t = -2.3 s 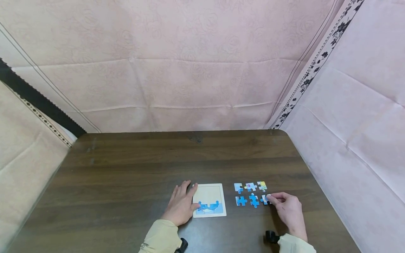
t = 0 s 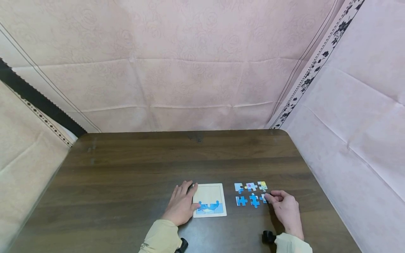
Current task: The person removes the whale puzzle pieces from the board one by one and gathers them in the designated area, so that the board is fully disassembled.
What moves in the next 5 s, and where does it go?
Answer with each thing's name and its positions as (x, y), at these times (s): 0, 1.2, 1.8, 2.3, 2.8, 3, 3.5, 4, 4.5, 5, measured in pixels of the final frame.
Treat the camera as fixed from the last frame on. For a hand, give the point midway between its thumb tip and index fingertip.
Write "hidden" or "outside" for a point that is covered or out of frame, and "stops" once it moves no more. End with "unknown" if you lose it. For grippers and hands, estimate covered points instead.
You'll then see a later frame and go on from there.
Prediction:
right hand: (267, 194) (206, 196) (198, 204) (198, 206) (199, 207) stops

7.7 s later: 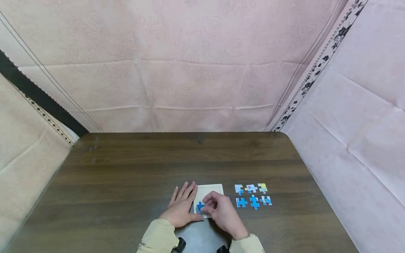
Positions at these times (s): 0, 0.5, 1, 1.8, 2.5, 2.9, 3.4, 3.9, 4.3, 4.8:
blue puzzle corner piece: (200, 207) (220, 202) (243, 204) (244, 214) stops
right hand: (201, 206) (219, 201) (244, 203) (244, 212) (244, 214) (245, 214) (243, 214) (243, 214) (238, 206) (213, 205)

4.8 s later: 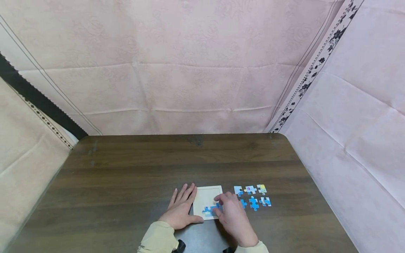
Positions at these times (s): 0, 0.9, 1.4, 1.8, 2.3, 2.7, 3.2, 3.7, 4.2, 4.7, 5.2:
right hand: (212, 206) (203, 213) stops

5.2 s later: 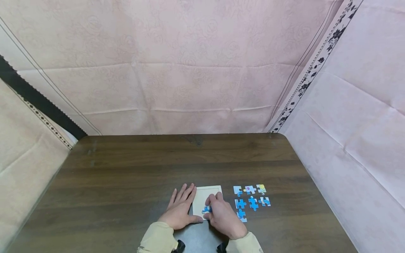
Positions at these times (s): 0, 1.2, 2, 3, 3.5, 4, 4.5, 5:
blue whale-belly puzzle piece: (208, 210) (209, 210) (208, 210) (207, 211) (208, 210) (220, 204) (241, 203) (257, 211)
right hand: (203, 211) (204, 212) (202, 212) (205, 209) (207, 208) (222, 202) (243, 202) (260, 210)

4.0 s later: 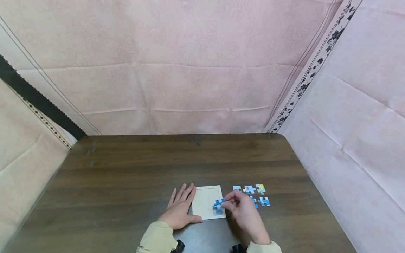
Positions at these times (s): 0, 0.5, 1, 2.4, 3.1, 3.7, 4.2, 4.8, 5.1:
blue whale-belly puzzle piece: (220, 204) (240, 203) (257, 211) (254, 216) stops
right hand: (221, 202) (243, 202) (259, 209) (257, 215) (257, 215) (256, 215) (257, 215) (257, 214) (255, 208)

